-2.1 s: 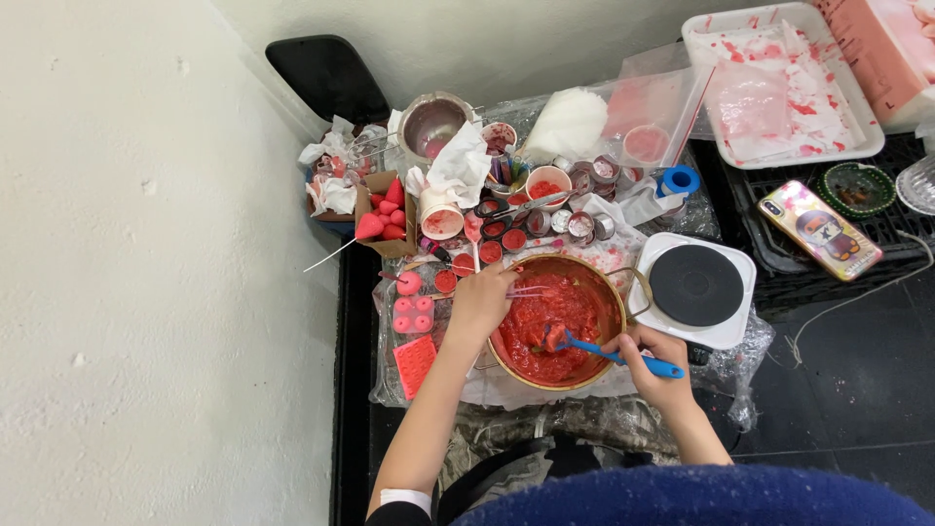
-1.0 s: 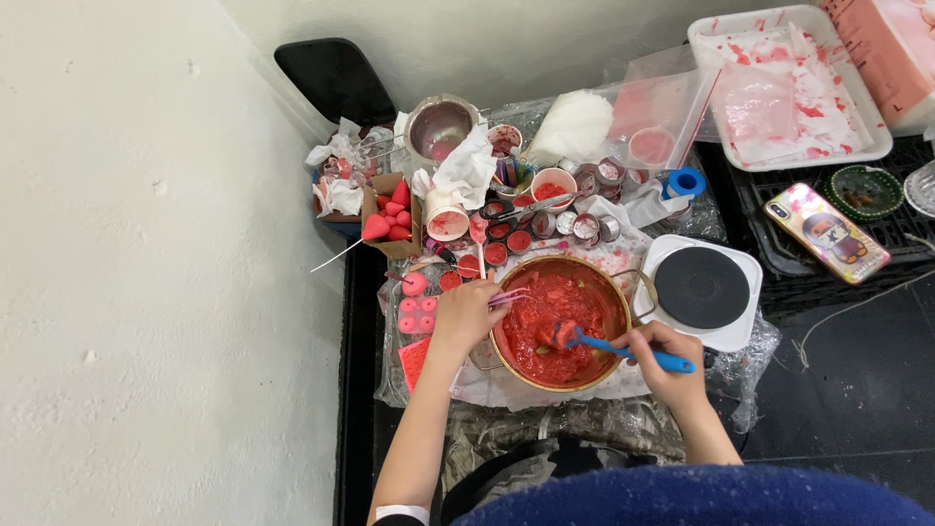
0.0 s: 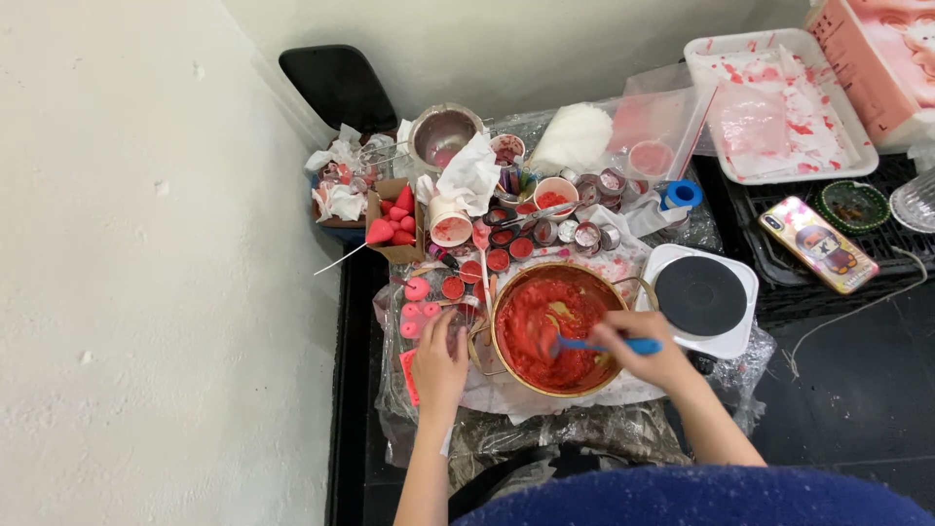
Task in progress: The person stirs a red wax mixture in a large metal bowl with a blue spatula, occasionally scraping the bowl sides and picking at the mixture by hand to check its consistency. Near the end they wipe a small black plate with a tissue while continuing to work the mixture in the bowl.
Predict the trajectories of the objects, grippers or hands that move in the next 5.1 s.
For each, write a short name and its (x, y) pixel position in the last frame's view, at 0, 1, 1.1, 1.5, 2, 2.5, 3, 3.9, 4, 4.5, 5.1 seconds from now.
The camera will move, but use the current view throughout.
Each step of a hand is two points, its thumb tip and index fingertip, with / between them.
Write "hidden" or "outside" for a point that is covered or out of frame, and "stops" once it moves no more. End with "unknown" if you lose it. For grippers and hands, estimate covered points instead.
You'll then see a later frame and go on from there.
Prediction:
blue spatula: (599, 345) (609, 350) (623, 328) (595, 328) (630, 328) (596, 340) (607, 310) (630, 312) (588, 321) (629, 305) (623, 314)
left hand: (462, 329)/(451, 312) (490, 345)/(473, 325) (488, 346)/(470, 324) (496, 346)/(479, 324) stops
right hand: (597, 333)/(598, 345) (617, 324)/(613, 346) (636, 299)/(625, 324) (599, 322)/(592, 329) (640, 295)/(629, 322) (599, 328)/(596, 341) (610, 291)/(602, 301) (631, 283)/(624, 303) (583, 317)/(585, 325) (629, 272)/(622, 298) (623, 275)/(619, 310)

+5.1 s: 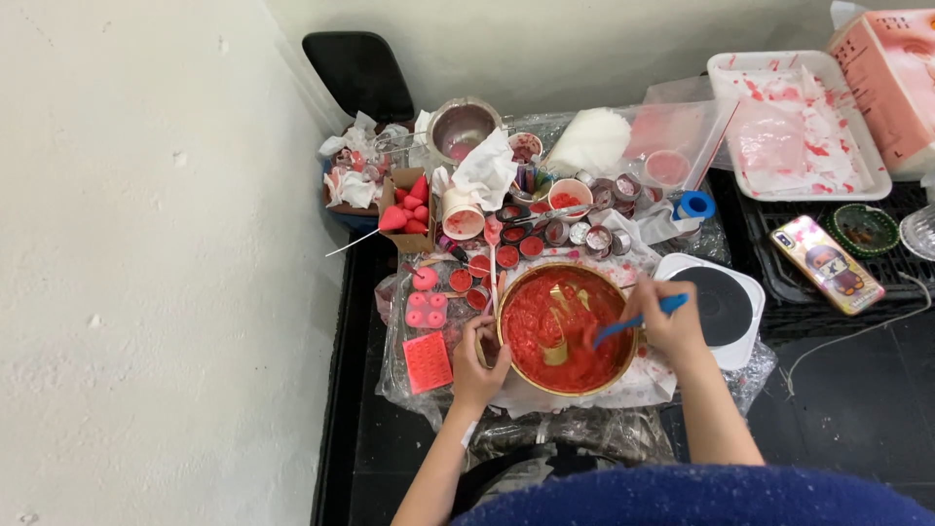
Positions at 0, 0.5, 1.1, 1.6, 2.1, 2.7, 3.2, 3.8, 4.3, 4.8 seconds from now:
blue spatula: (636, 319) (595, 333) (590, 328) (622, 302) (599, 331) (611, 332) (625, 322) (646, 315) (626, 334) (597, 320)
right hand: (639, 280)/(631, 314) (589, 325)/(591, 336) (587, 320)/(589, 331) (620, 273)/(613, 290) (586, 307)/(594, 328) (601, 311)/(596, 319) (621, 319)/(619, 323) (646, 301)/(638, 307) (636, 314)/(627, 328) (590, 319)/(596, 324)

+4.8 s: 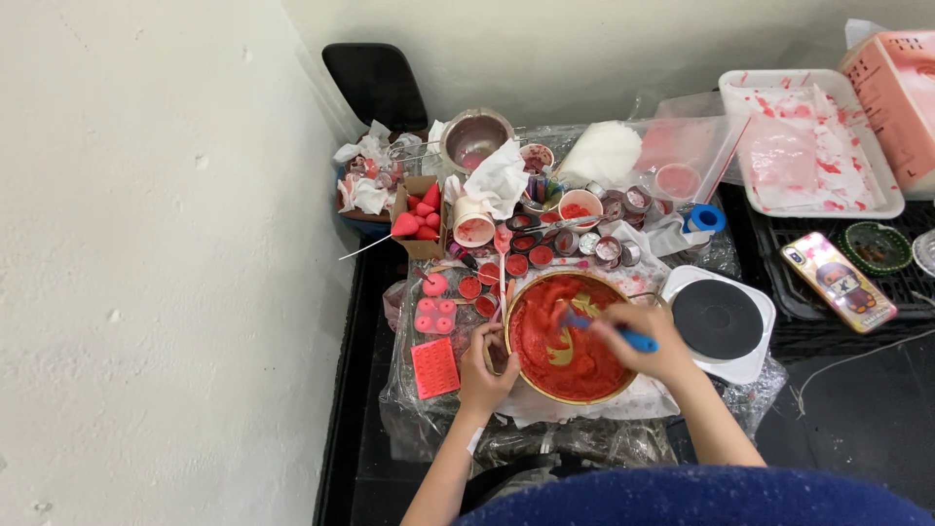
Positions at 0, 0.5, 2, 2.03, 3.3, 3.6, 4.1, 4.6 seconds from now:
blue spatula: (603, 329) (637, 325) (635, 335) (639, 326) (645, 315) (648, 323) (603, 344) (628, 313)
right hand: (596, 327)/(602, 332) (636, 286)/(633, 317) (632, 301)/(627, 333) (629, 304)/(623, 327) (635, 287)/(632, 303) (644, 290)/(639, 314) (595, 333)/(615, 348) (627, 286)/(619, 301)

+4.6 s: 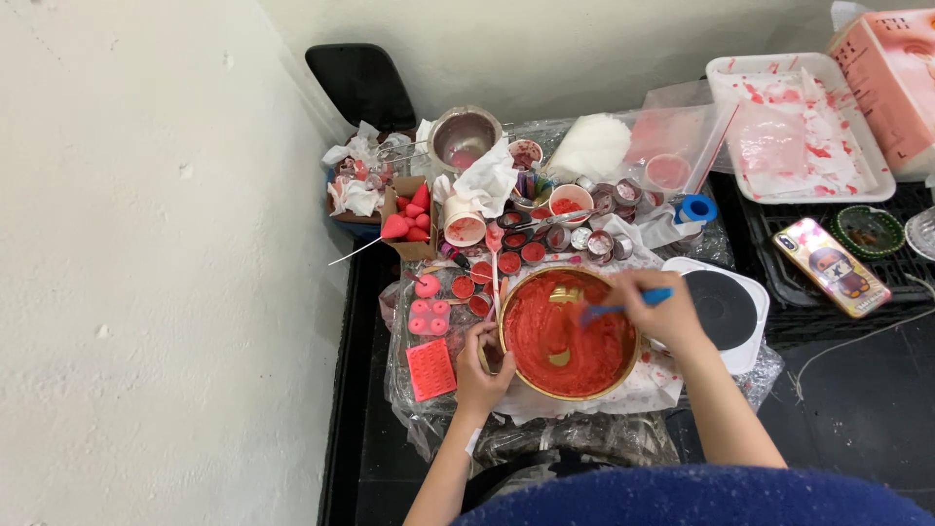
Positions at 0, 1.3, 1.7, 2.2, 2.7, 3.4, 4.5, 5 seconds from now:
blue spatula: (619, 305) (596, 306) (600, 333) (614, 306) (638, 324) (646, 303) (602, 308) (588, 284)
right hand: (617, 278)/(611, 294) (591, 298)/(591, 307) (593, 310)/(592, 327) (606, 289)/(605, 307) (627, 288)/(630, 321) (631, 275)/(633, 297) (588, 291)/(587, 302) (579, 271)/(574, 271)

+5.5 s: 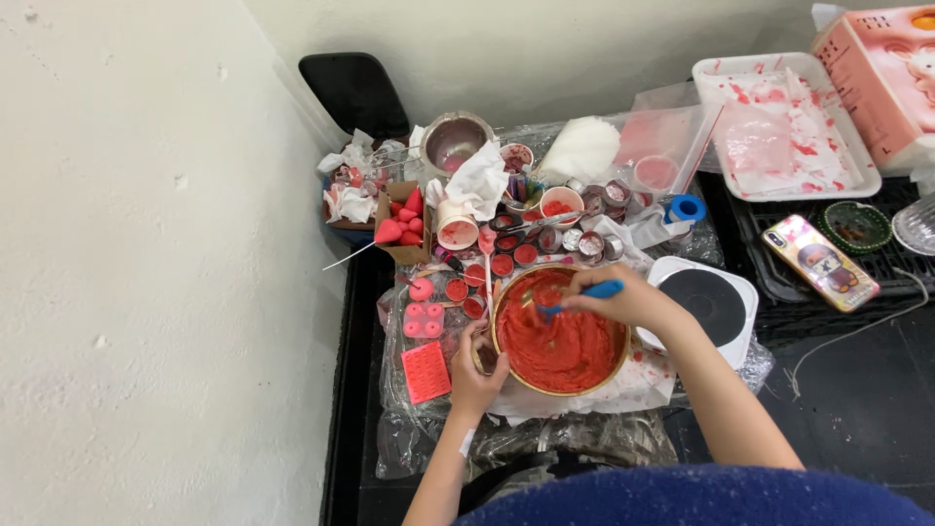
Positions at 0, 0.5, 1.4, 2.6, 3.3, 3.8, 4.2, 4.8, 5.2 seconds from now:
blue spatula: (576, 300) (568, 299) (629, 296) (653, 347) (621, 340) (616, 341) (608, 341) (606, 341) (607, 352)
left hand: (507, 354)/(487, 321) (504, 354)/(484, 324) (505, 354)/(486, 324) (461, 337)/(464, 325) (462, 357)/(458, 349) (443, 358)/(439, 355) (406, 320)/(395, 311) (452, 331)/(445, 329) (485, 348)/(474, 334)
right hand: (565, 309)/(571, 307) (559, 306)/(565, 305) (624, 281)/(620, 293) (680, 339)/(663, 348) (660, 337)/(638, 348) (659, 340)/(635, 351) (647, 344)/(623, 349) (633, 341)/(615, 349) (624, 349)/(610, 357)

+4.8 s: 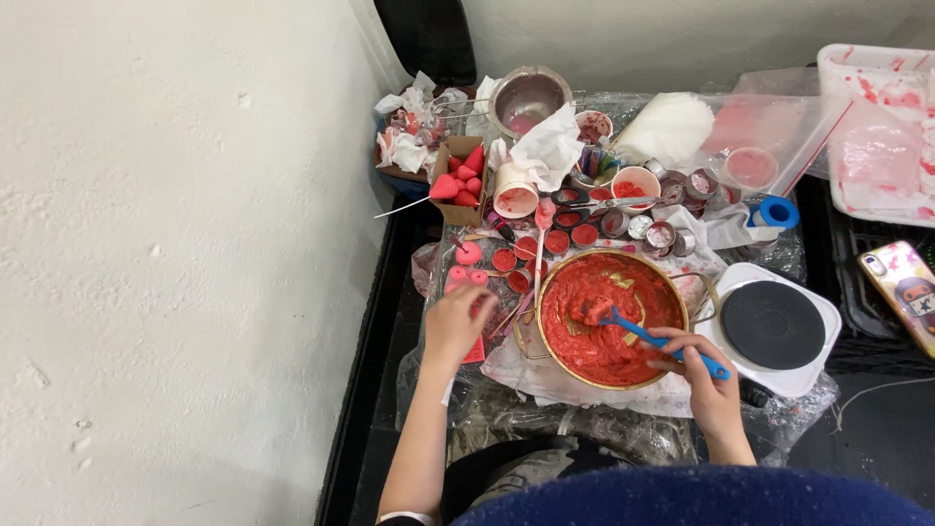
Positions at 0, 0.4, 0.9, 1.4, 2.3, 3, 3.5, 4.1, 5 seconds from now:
blue spatula: (657, 340) (657, 352) (645, 360) (657, 353) (649, 344) (649, 344) (650, 353) (563, 263) (553, 288)
thin metal tool: hidden hidden hidden hidden hidden (652, 213) (734, 287) (654, 318) (602, 310)
left hand: (495, 299)/(487, 295) (524, 322)/(516, 306) (509, 309)/(495, 297) (534, 348)/(530, 302) (516, 309)/(521, 293) (514, 302)/(516, 288) (658, 376)/(663, 344) (560, 247)/(555, 242) (541, 282)/(537, 285)
right hand: (689, 347)/(666, 351) (678, 353)/(659, 358) (666, 361)/(666, 352) (687, 374)/(692, 362) (614, 254)/(622, 246) (651, 238)/(653, 240) (740, 302)/(739, 296) (664, 332)/(653, 326) (611, 333)/(608, 314)

